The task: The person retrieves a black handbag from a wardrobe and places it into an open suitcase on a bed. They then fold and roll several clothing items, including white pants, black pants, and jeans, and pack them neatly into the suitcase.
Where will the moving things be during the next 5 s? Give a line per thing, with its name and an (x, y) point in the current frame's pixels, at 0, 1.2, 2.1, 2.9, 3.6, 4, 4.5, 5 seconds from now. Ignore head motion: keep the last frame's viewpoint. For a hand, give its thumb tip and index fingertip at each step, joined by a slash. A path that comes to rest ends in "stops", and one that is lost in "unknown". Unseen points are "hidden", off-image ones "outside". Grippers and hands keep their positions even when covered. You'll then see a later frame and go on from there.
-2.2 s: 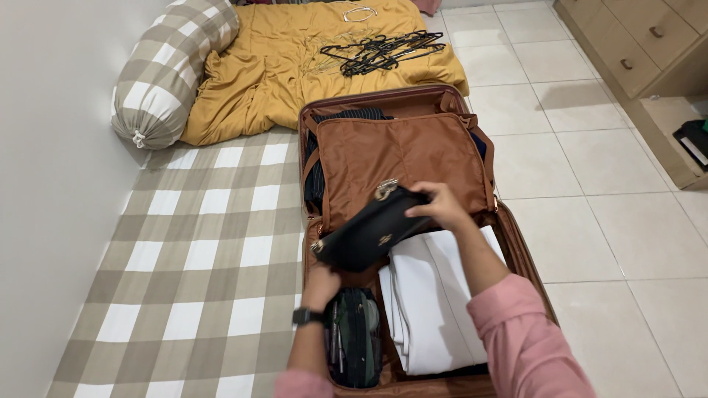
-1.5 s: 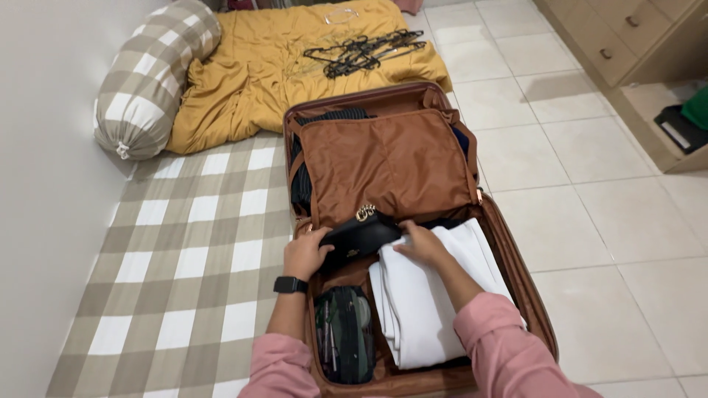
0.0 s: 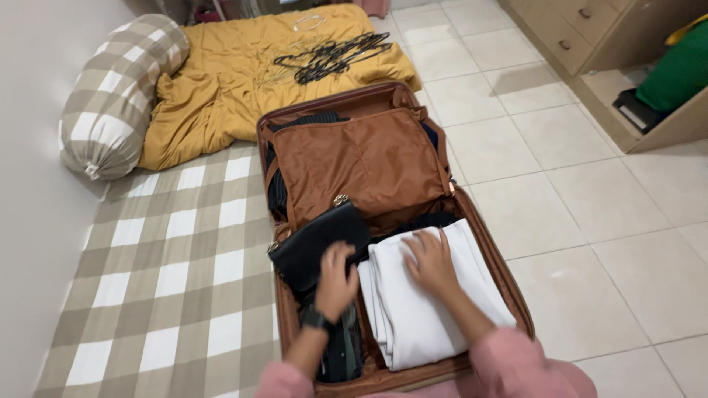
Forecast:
white pants: (431, 295) (433, 252) (439, 263) (459, 310) (455, 316) (457, 173) (443, 251) (429, 264)
left hand: (351, 267)/(350, 248) (354, 244)/(380, 248) (408, 233)/(380, 219) outside/(497, 376) outside/(479, 375) (434, 128)/(445, 98) (433, 316)/(465, 296) (432, 355)/(466, 346)
right hand: (405, 259)/(404, 241) (451, 290)/(430, 272) (450, 330)/(430, 302) (518, 346)/(529, 268) (524, 396)/(514, 375) (509, 152)/(513, 129) (515, 284)/(507, 272) (512, 325)/(488, 311)

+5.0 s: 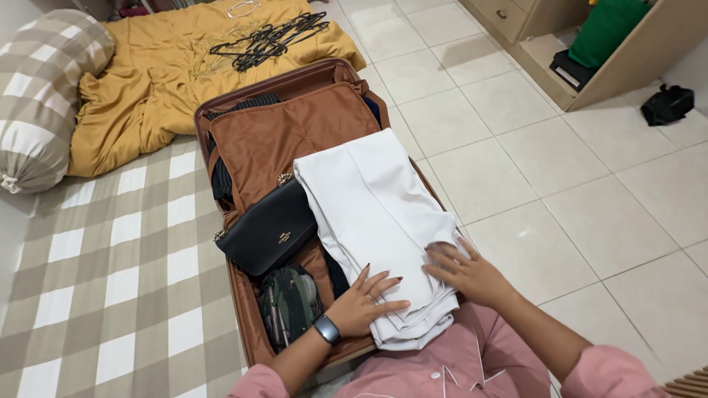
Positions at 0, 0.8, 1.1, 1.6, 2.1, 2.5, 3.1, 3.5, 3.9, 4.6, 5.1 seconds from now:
white pants: (376, 234) (383, 232) (381, 238) (384, 225) (374, 216) (373, 215) (375, 223) (374, 220) (373, 212) (374, 226) (372, 223)
left hand: (383, 316)/(410, 301) (371, 312)/(377, 282) (383, 367)/(396, 327) (385, 310)/(385, 295) (382, 293)/(377, 267) (393, 296)/(383, 275) (382, 274)/(376, 259) (385, 292)/(372, 245) (380, 276)/(373, 249) (384, 291)/(371, 260) (380, 267)/(366, 252)
right hand: (451, 277)/(429, 267) (411, 297)/(402, 286) (425, 340)/(402, 304) (415, 302)/(405, 280) (387, 274)/(394, 272) (386, 271)/(395, 263) (392, 287)/(394, 261) (381, 256)/(389, 248) (388, 264)/(386, 238) (391, 284)/(385, 259) (389, 265)/(381, 236)

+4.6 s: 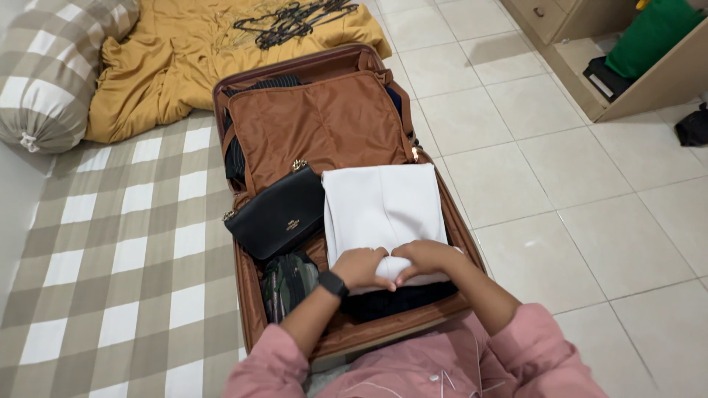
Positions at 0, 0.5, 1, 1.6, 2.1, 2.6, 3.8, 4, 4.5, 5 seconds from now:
white pants: (387, 227) (385, 223) (391, 228) (395, 242) (393, 232) (395, 249) (395, 251) (397, 254) (399, 272) (427, 133)
black pants: (398, 301) (398, 301) (398, 301) (398, 301) (398, 301) (398, 301) (398, 301) (398, 301) (390, 220) (384, 250)
left hand: (392, 293)/(382, 260) (390, 269)/(377, 251) (387, 284)/(381, 246) (388, 266)/(380, 251) (380, 285)/(381, 241) (380, 269)/(378, 254) (367, 254)/(368, 251) (372, 251)/(369, 252) (387, 193)/(371, 185) (392, 224)/(383, 207)
right hand: (400, 287)/(396, 260) (400, 268)/(394, 237) (403, 278)/(395, 247) (401, 279)/(384, 236) (400, 278)/(388, 245) (403, 269)/(386, 232) (398, 262)/(388, 243) (401, 270)/(385, 247) (412, 287)/(403, 273) (415, 179)/(441, 141)

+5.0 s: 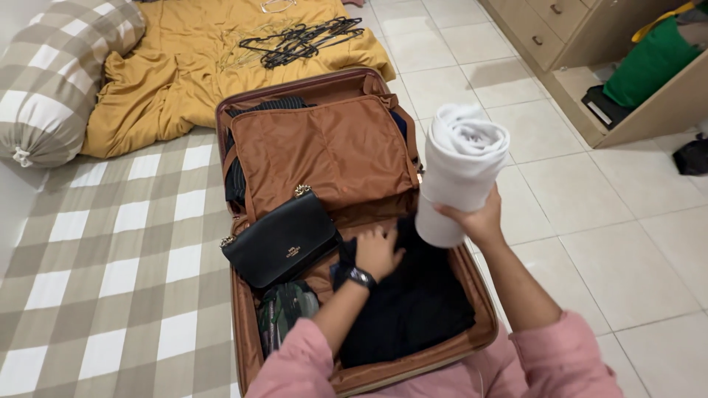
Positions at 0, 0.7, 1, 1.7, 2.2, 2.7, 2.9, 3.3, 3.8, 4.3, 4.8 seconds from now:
black handbag: (280, 241) (280, 241) (280, 241) (280, 241) (280, 241) (280, 241) (280, 241) (280, 241) (289, 248) (308, 249) (304, 252)
white pants: (459, 177) (384, 221) (386, 217) (402, 177) (407, 213) (423, 220) (424, 223) (412, 243) stops
black pants: (407, 298) (407, 310) (406, 307) (420, 310) (414, 328) (416, 329) (411, 329) (399, 320) (383, 330) stops
blue jeans: hidden (351, 291) (350, 288) (415, 259) (403, 278) (409, 280) (404, 280) (399, 263) (377, 297) (371, 294) (367, 295)
left hand: (403, 252)/(393, 233) (410, 278)/(415, 262) (410, 281)/(415, 264) (405, 293)/(415, 277) (374, 325)/(385, 299) (371, 326)/(382, 302) (372, 323)/(381, 302) (380, 308)/(383, 280) (290, 234)/(274, 211) (307, 235)/(310, 225) (318, 227)/(309, 207)
right hand: (433, 212)/(460, 172) (394, 225)/(382, 212) (389, 221)/(380, 213) (406, 215)/(408, 177) (396, 242)/(419, 219) (413, 241)/(435, 228) (414, 238)/(437, 229) (403, 244)/(412, 225) (396, 302)/(395, 290) (396, 299)/(392, 285) (393, 294)/(391, 282)

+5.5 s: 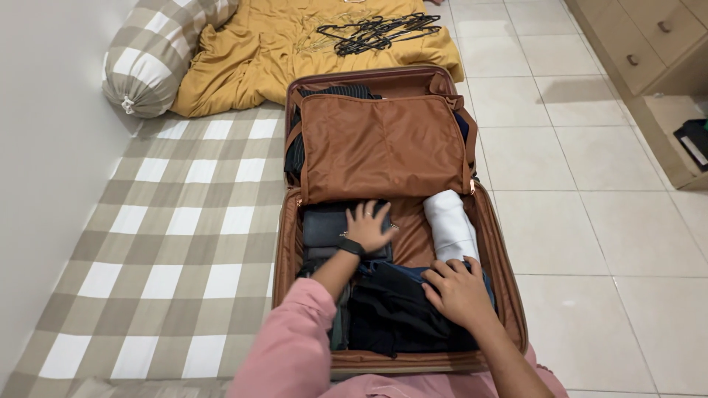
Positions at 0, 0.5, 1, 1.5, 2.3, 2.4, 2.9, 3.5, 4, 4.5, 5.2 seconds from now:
black handbag: (345, 227) (337, 226) (355, 241) stops
black pants: (407, 312) (410, 310) (425, 287) (422, 288) (424, 239) (437, 204) (461, 281) (457, 269) (457, 268) (451, 276) (452, 280)
blue jeans: (407, 272) (405, 267) hidden hidden (411, 343) stops
left hand: (389, 230)/(386, 203) (383, 243)/(385, 217) (368, 260)/(361, 231) (389, 270)/(358, 231) (386, 232)/(388, 201) (390, 195)/(389, 164) (396, 304)/(415, 287) (396, 266)/(399, 262) (405, 270)/(404, 267) (404, 258)/(381, 233) (418, 254)/(398, 216)
right hand: (426, 286)/(427, 275) (430, 282)/(430, 270) (498, 269)/(502, 253) (456, 271)/(484, 252) (447, 226)/(446, 212) (467, 195)/(468, 180) (526, 326)/(490, 321) (415, 260)/(432, 224) (452, 269)/(464, 236) (474, 279)/(482, 260) (482, 305)/(486, 283)

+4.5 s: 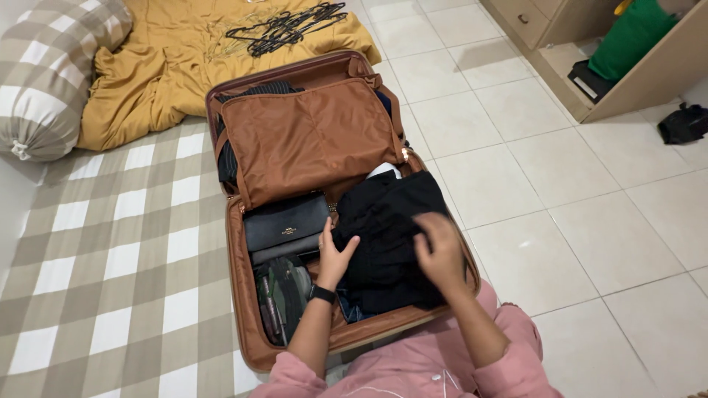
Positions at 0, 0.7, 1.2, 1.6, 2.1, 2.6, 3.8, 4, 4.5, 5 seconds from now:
black pants: (396, 241) (397, 244) (416, 238) (414, 234) (415, 232) (413, 237) (414, 256) (409, 256) (413, 257) (424, 239)
left hand: (354, 236)/(329, 217) (364, 228)/(339, 197) (412, 196)/(422, 158) (405, 305)/(414, 271) (383, 276)/(399, 269) (385, 261)/(384, 253) (412, 294)/(405, 276) (409, 293)/(412, 267) (411, 266)/(413, 259) (407, 255)/(414, 242)
right hand: (415, 238)/(418, 219) (426, 260)/(428, 240) (405, 276)/(408, 271) (419, 291)/(413, 289) (442, 284)/(448, 267) (424, 264)/(433, 263) (415, 287)/(426, 274) (416, 269)/(422, 262) (421, 272)/(433, 261) (411, 258)/(412, 199)

